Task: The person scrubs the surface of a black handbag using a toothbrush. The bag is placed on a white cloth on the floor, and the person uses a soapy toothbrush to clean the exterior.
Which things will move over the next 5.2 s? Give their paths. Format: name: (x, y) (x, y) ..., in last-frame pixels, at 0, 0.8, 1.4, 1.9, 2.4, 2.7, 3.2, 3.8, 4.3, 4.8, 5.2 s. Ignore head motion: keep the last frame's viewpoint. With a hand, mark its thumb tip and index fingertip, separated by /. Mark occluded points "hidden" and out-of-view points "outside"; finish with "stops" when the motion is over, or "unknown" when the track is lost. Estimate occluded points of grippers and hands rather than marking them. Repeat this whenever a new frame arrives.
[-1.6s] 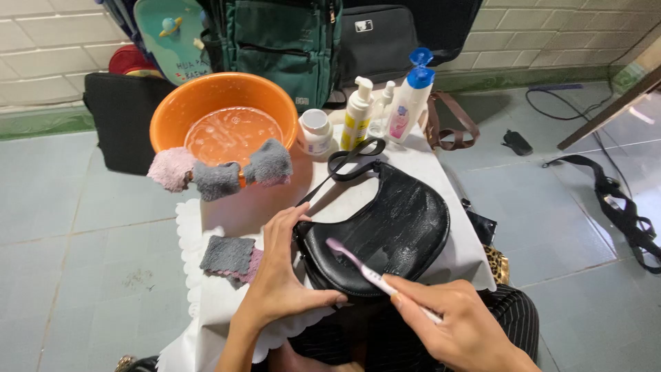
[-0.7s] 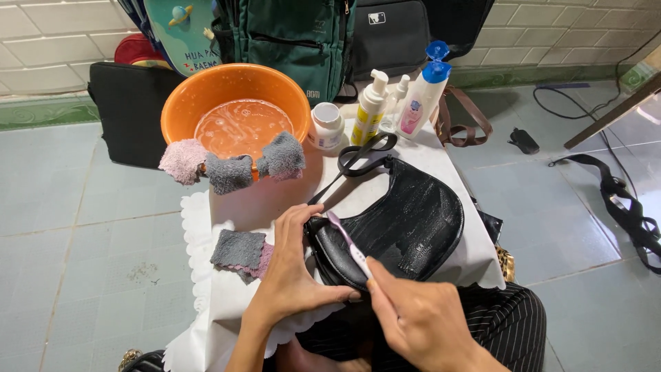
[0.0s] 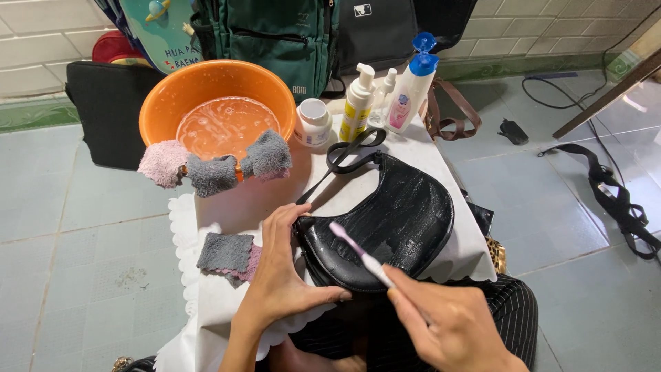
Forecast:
pink and white toothbrush: (376, 269) (391, 285) (450, 280) (458, 271) (469, 274) (451, 291) (412, 239) (445, 225) (462, 202) (474, 210) (462, 255)
left hand: (346, 292)/(305, 206) (348, 293)/(309, 206) (344, 285)/(306, 219) outside/(295, 327) outside/(295, 334) (346, 285)/(304, 206) (357, 297)/(317, 201) (357, 291)/(322, 200) (358, 291)/(319, 195) (357, 288)/(320, 193) (352, 249)/(325, 182)
right hand: (396, 295)/(390, 266) (420, 308)/(412, 279) (473, 304)/(465, 274) (481, 299)/(475, 271) (488, 307)/(482, 280) (473, 318)/(469, 289) (418, 268)/(411, 240) (450, 257)/(439, 236) (465, 234)/(449, 214) (478, 248)/(462, 225) (492, 254)/(482, 231)

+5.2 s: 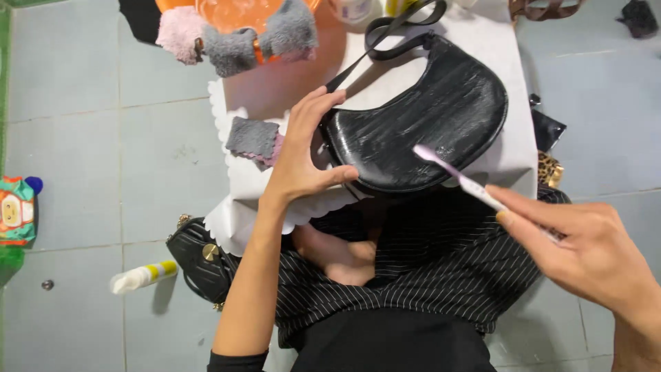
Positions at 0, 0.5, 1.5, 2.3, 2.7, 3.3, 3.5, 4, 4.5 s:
pink and white toothbrush: (482, 194) (445, 175) (383, 180) (398, 190) (427, 181) (460, 207) (464, 230) (475, 224) (395, 196)
left hand: (358, 175)/(337, 96) (344, 167)/(332, 110) (313, 158)/(325, 120) (349, 187)/(328, 120) (351, 188)/(327, 123) (356, 195)/(333, 122) (358, 194)/(335, 120) (356, 191)/(333, 120) (359, 201)/(335, 120)
right hand: (517, 198)/(514, 170) (469, 190)/(465, 168) (403, 197)/(398, 173) (422, 209)/(416, 181) (462, 187)/(455, 165) (492, 230)/(482, 200) (512, 231)/(504, 200) (522, 226)/(517, 195) (427, 213)/(416, 182)

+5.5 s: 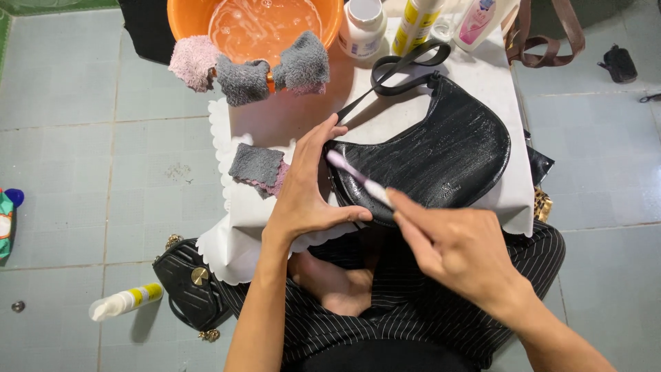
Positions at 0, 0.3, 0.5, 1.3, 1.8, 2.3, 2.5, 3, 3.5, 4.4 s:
pink and white toothbrush: (378, 192) (375, 179) (375, 199) (398, 245) (409, 260) (435, 274) (411, 279) (462, 264) (459, 279) (529, 211)
left hand: (372, 219)/(333, 117) (372, 219)/(330, 113) (371, 220)/(333, 116) (368, 223)/(342, 128) (367, 226)/(345, 134) (366, 228)/(347, 137) (368, 226)/(346, 135) (370, 225)/(349, 135) (368, 227)/(350, 138) (364, 228)/(347, 140)
right hand: (400, 227)/(390, 195) (392, 217)/(383, 185) (397, 236)/(386, 203) (435, 259)/(427, 225) (441, 284)/(432, 247) (459, 305)/(460, 274) (444, 309)/(447, 279) (468, 304)/(473, 273) (494, 299)/(494, 284) (527, 265)/(525, 228)

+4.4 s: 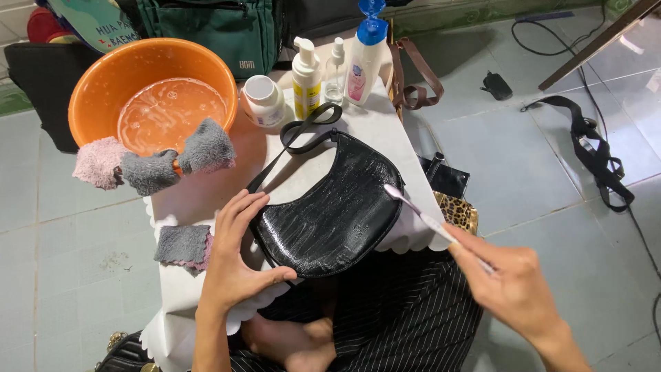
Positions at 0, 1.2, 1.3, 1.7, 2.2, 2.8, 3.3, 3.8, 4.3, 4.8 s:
pink and white toothbrush: (436, 226) (388, 230) (394, 191) (373, 174) (413, 201) (416, 267) (427, 175) (390, 286) (382, 251) (393, 196)
right hand: (447, 275)/(437, 242) (416, 233)/(402, 208) (403, 221)/(391, 198) (389, 184)/(382, 167) (428, 226)/(418, 201) (441, 286)/(424, 261) (452, 194)/(437, 174) (415, 309)/(403, 277) (409, 264)/(403, 236) (394, 237)/(383, 213)

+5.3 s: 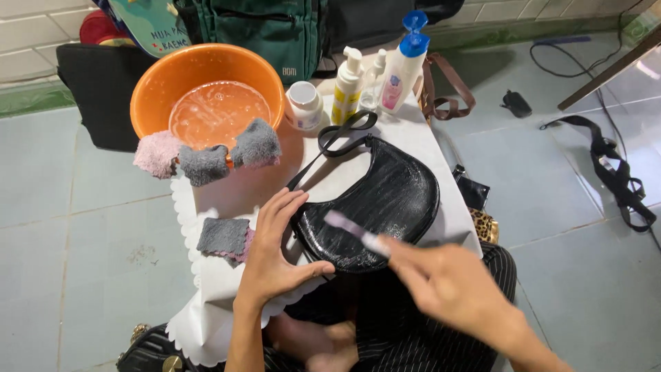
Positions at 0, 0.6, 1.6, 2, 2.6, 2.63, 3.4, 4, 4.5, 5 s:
pink and white toothbrush: (375, 244) (359, 230) (346, 273) (403, 259) (369, 288) (374, 288) (387, 299) (416, 289) (453, 252) (406, 297)
right hand: (392, 275)/(375, 247) (370, 260)/(359, 232) (376, 280)/(360, 249) (410, 293)/(397, 256) (402, 302)/(387, 260) (402, 309)/(386, 267) (418, 322)/(407, 276) (428, 325)/(422, 291) (451, 285)/(449, 252) (441, 307)/(433, 270)

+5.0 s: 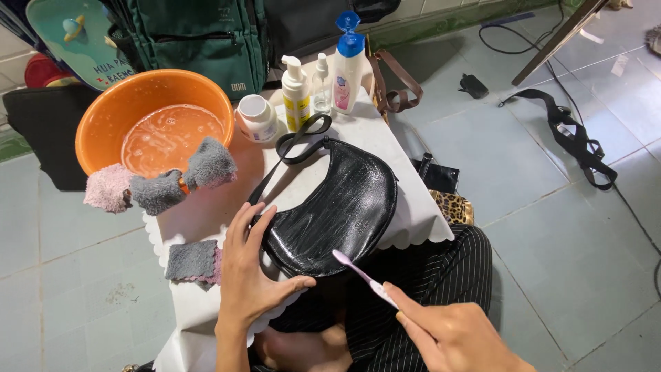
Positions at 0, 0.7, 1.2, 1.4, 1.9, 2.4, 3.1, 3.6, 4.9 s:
pink and white toothbrush: (383, 293) (380, 188) (368, 180) (367, 180) (366, 166) (371, 215) (432, 210) (429, 226) (381, 215)
right hand: (418, 298)/(406, 262) (393, 231)/(371, 207) (383, 203)/(368, 180) (385, 199)/(373, 178) (383, 186)/(373, 167) (398, 215)/(380, 194) (449, 239)/(432, 212) (447, 268)/(425, 237) (394, 262)/(372, 235)

